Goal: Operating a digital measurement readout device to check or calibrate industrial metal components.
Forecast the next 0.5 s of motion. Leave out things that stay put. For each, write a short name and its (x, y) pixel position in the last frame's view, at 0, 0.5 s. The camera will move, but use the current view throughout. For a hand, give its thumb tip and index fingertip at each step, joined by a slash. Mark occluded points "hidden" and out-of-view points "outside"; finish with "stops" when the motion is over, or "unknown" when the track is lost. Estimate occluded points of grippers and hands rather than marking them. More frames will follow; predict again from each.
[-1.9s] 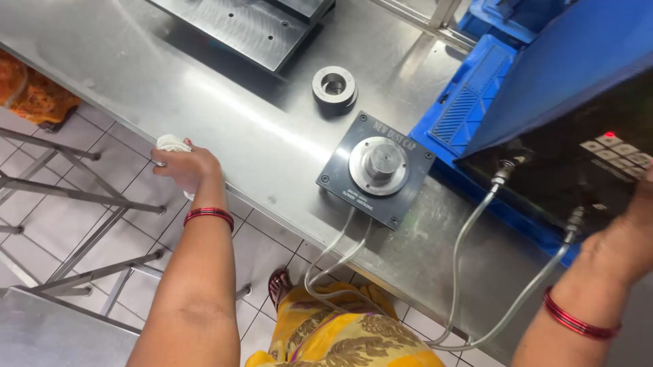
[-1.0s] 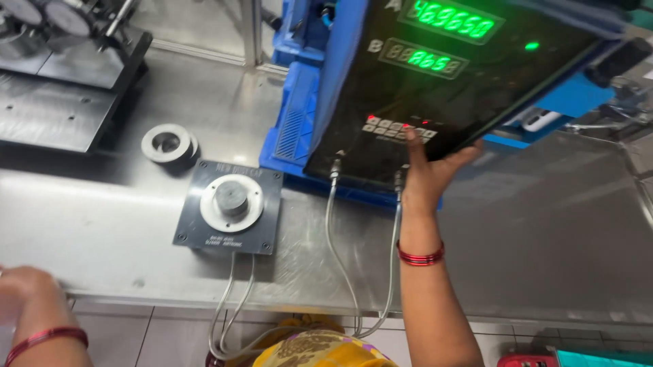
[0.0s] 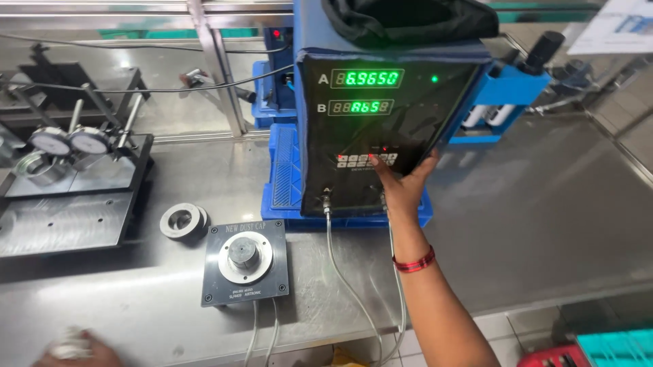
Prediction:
white cloth: (73, 347) (192, 315)
left hand: (111, 327)/(91, 341) (195, 281)/(198, 267)

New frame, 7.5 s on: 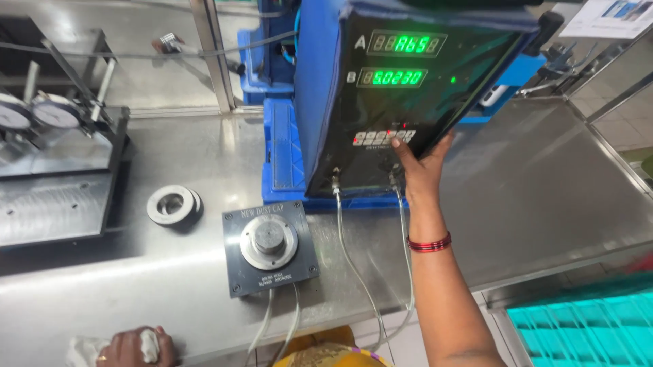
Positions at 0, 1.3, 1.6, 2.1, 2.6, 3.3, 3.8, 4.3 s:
white cloth: (107, 349) outside outside outside stops
left hand: (155, 330)/(149, 333) (142, 340)/(131, 345) (141, 343)/(132, 347) (145, 334)/(137, 339) stops
right hand: (394, 141)/(441, 113) (405, 140)/(429, 125) stops

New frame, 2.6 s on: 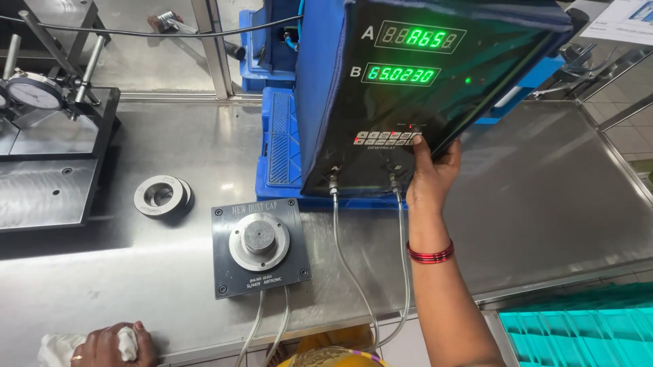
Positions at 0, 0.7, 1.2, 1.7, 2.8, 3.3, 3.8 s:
white cloth: (80, 348) (77, 346) (76, 349) (74, 352) (113, 333) (89, 350) outside
left hand: (132, 324)/(126, 328) (135, 325)/(127, 328) (134, 324)/(124, 327) (133, 325)/(123, 327) (115, 320)/(106, 320) unknown
right hand: (417, 136)/(436, 124) (416, 136)/(438, 122) (417, 137)/(436, 125) (416, 138)/(438, 123) (408, 142)/(436, 118) stops

